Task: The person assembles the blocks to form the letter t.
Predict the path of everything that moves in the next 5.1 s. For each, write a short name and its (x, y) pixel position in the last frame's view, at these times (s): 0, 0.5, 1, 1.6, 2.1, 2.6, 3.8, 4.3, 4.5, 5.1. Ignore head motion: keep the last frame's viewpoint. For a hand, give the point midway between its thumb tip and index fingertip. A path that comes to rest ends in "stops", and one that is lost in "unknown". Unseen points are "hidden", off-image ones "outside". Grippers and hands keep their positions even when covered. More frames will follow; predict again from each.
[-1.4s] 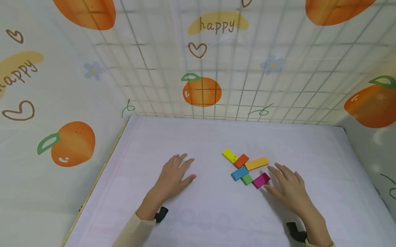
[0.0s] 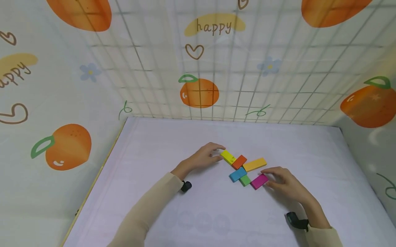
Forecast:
yellow block: (228, 157) (228, 157) (228, 157) (228, 157) (225, 158) (219, 158) (199, 161) (192, 162) stops
magenta block: (259, 181) (259, 181) (259, 181) (259, 182) (260, 183) (261, 183) (245, 170) (236, 168) (233, 167) (225, 165)
left hand: (223, 153) (225, 154) (226, 154) (226, 156) (222, 157) (215, 158) (195, 162) (188, 162) stops
right hand: (261, 178) (261, 179) (258, 181) (259, 181) (260, 182) (260, 183) (245, 172) (236, 169) (232, 169) (224, 166)

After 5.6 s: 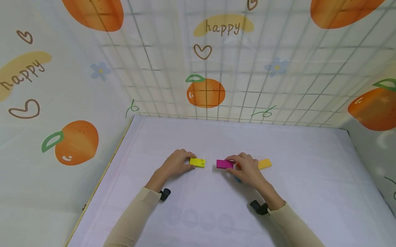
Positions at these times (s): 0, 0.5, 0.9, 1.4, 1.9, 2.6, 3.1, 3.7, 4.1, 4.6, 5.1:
magenta block: (225, 164) (223, 163) (219, 162) (214, 163) stops
right hand: (224, 165) (221, 165) (218, 164) (213, 165) (211, 165) (211, 165) (218, 162) (234, 163) (242, 162) (245, 163) (245, 165)

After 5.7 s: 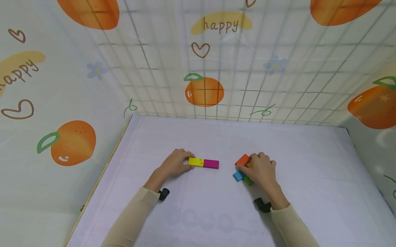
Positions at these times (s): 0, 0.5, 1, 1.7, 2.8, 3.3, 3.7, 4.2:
red-orange block: (243, 161) (238, 159) (231, 155) (218, 150) (207, 151) stops
right hand: (243, 165) (238, 161) (231, 157) (217, 153) (206, 153) stops

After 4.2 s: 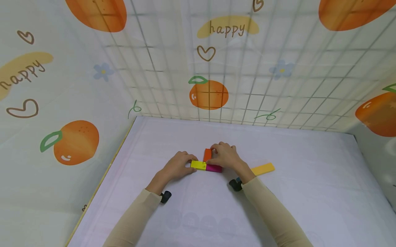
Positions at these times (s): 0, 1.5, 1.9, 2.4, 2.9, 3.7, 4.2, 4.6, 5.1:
right hand: (207, 156) (223, 159) (231, 166) (242, 174) (257, 173) (263, 176) (261, 173) (259, 171) (259, 168)

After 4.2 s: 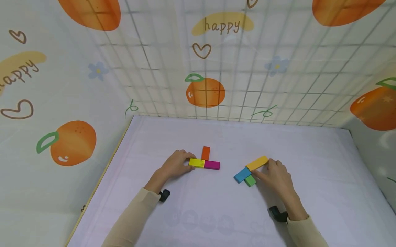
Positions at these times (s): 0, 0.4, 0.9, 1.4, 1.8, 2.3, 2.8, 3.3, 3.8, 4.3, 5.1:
long light orange block: (257, 163) (256, 162) (256, 162) (252, 161) (245, 163) (231, 167) (219, 170) (208, 173) (204, 176) (202, 178) (202, 180)
right hand: (259, 170) (256, 167) (256, 165) (253, 162) (246, 164) (231, 169) (219, 171) (209, 174) (206, 176) (204, 179) (203, 180)

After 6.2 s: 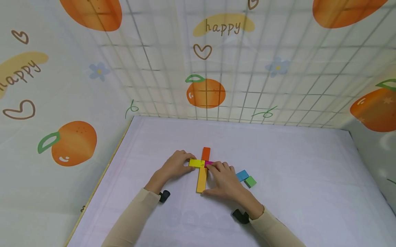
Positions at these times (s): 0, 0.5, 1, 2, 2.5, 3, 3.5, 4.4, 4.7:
right hand: (203, 179) (211, 176) (226, 174) (246, 176) (249, 178) (250, 182) (250, 183) stops

